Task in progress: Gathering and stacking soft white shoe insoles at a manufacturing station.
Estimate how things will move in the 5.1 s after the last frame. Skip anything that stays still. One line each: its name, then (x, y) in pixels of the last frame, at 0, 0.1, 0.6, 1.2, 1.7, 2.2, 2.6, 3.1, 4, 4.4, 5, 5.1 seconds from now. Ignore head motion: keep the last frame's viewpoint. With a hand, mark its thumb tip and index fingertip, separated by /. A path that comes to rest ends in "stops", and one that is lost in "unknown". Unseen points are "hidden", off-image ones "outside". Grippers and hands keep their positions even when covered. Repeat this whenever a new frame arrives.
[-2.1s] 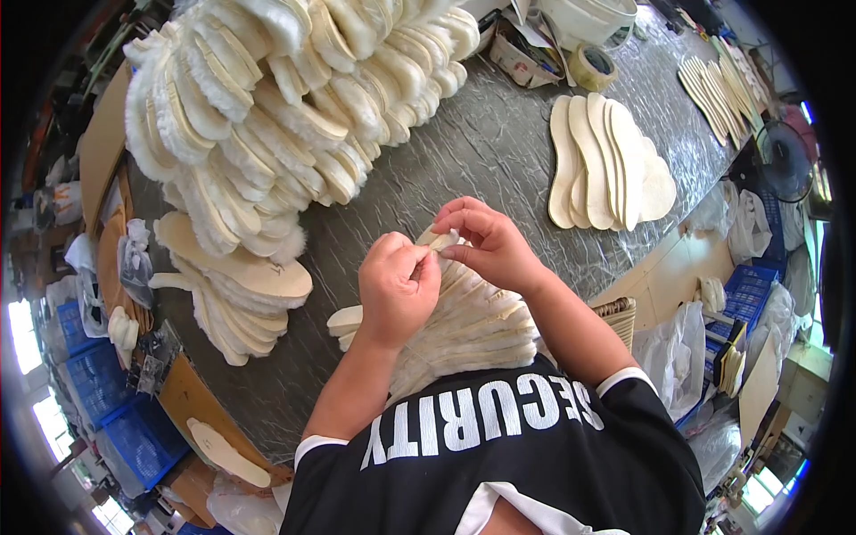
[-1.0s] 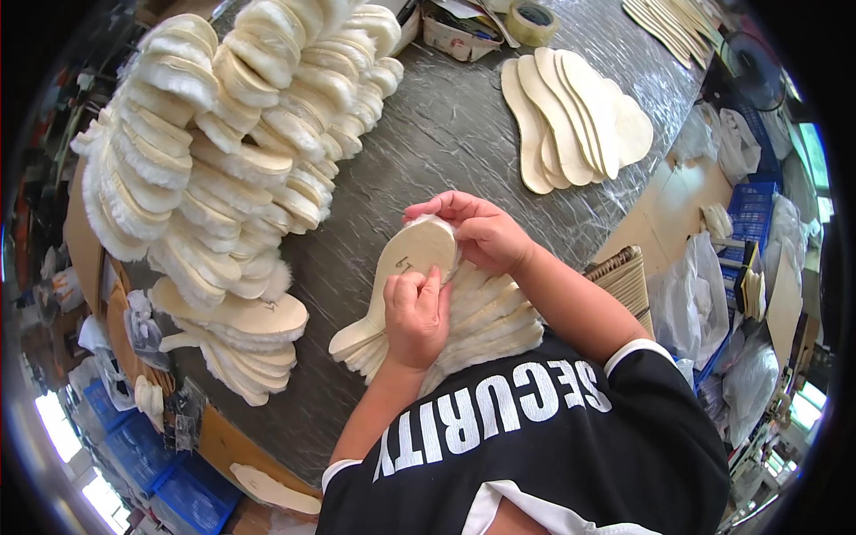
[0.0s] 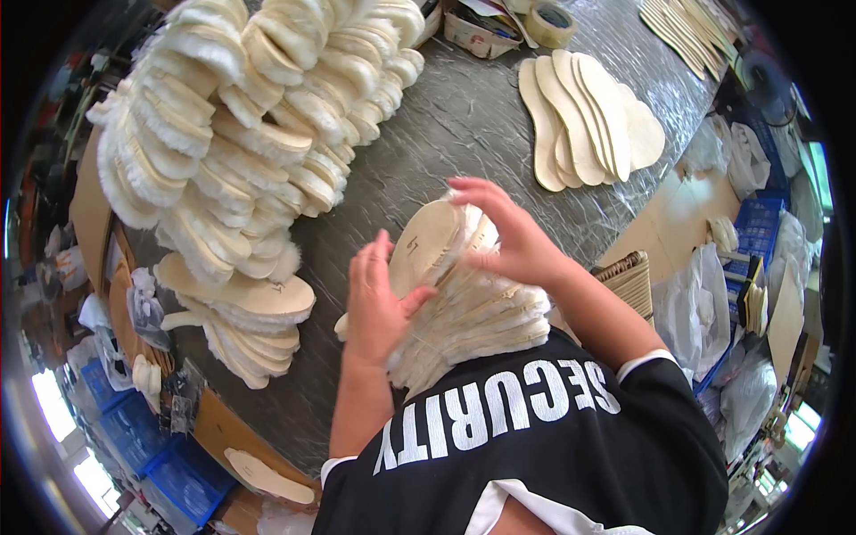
bundle of fleece insoles: (461, 297) (439, 302) (467, 304) (494, 308) (505, 312) (511, 313) (471, 321) (426, 315) (440, 335) (353, 455) (201, 369) (192, 374)
small bundle of fleece insoles: (242, 318) (242, 318) (242, 318) (242, 318) (242, 318) (242, 318) (242, 318) (226, 318) (220, 293) (220, 293) (220, 293) (230, 293)
left hand: (425, 280)/(402, 248) (410, 283)/(386, 247) (410, 267)/(390, 252) (425, 266)/(420, 236) (443, 273)/(425, 247) (471, 303)/(426, 234) (448, 282)/(405, 235) (307, 289)/(283, 281) (439, 366)/(426, 317) (388, 415)/(340, 404) (230, 370)/(214, 351) (231, 369)/(214, 348)
right hand: (468, 270)/(448, 217) (478, 337)/(436, 299) (476, 323)/(444, 301) (473, 325)/(445, 304) (479, 334)/(459, 314) (503, 339)/(485, 326) (500, 313)/(470, 294) (494, 304)/(458, 277) (461, 264)/(433, 240) (397, 377)/(343, 325) (237, 305)/(237, 256) (239, 303)/(247, 257)

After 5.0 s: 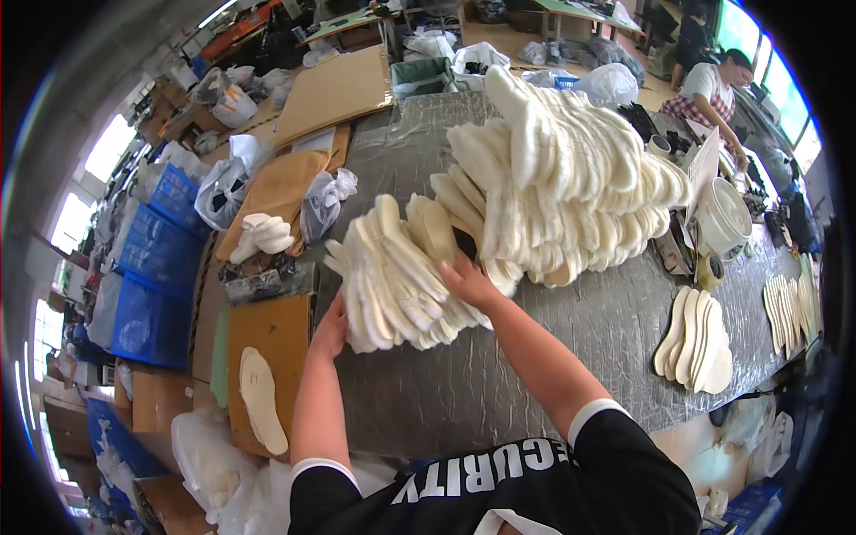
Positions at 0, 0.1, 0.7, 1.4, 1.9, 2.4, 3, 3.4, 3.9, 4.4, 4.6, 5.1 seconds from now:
bundle of fleece insoles: (395, 284) (377, 279) (337, 254) (337, 254) (337, 254) (337, 254) (337, 254) (337, 254) (337, 254) (337, 254) hidden hidden
small bundle of fleece insoles: (433, 241) (439, 267) (395, 237) (501, 250) (501, 250) (501, 250) (501, 250) (501, 250) (501, 250) hidden hidden hidden
bundle of fluffy white insoles: (568, 142) (568, 142) (568, 142) (552, 140) (372, 225) (421, 222) stops
bundle of fluffy white insoles: (528, 214) (528, 214) (528, 214) (528, 214) (528, 214) (528, 214) (440, 145) (346, 223) (423, 211) stops
bundle of cream fleece insoles: (515, 251) (515, 251) (515, 251) (515, 251) (515, 251) (515, 251) (515, 251) (515, 251) (495, 211) (445, 154) (388, 179) (377, 196)
bundle of cream fleece insoles: hidden hidden hidden hidden hidden hidden hidden hidden hidden (578, 209) (578, 209) (529, 213)
left hand: (358, 310)/(349, 286) (359, 310)/(353, 285) (288, 273)/(289, 264) (541, 178)/(522, 151) (361, 233)/(337, 204) (466, 211)/(440, 178) (394, 177)/(370, 148) (290, 253)/(287, 245) (439, 236)/(431, 237) (449, 220)/(386, 190) (418, 233)/(387, 184) (412, 254)/(395, 216)
right hand: (427, 279)/(445, 252) (428, 280)/(447, 260) (442, 296)/(437, 272) (595, 173)/(597, 151) (408, 242)/(425, 210) (509, 205)/(535, 173) (438, 195)/(466, 162) (334, 272)/(343, 237) (525, 223)/(547, 216) (460, 213)/(480, 206) (404, 234)/(416, 228) (479, 258)/(506, 234)

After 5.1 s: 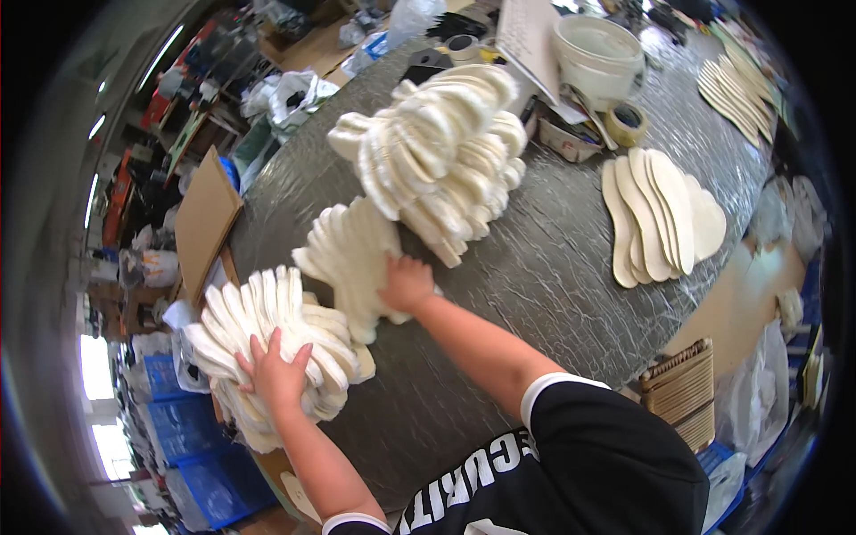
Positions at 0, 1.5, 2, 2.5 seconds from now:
bundle of cream fleece insoles: (254, 328) (266, 355) stops
bundle of cream fleece insoles: (353, 261) (364, 275) stops
pair of white insoles: (297, 495) (297, 495) (324, 492) (301, 489)
left hand: (308, 353)/(276, 332) (395, 471)/(382, 471) (344, 499)/(340, 514) (338, 508)/(328, 515)
right hand: (380, 295)/(390, 252) (490, 333)/(478, 319) (506, 318)/(493, 302) (515, 316)/(499, 299)

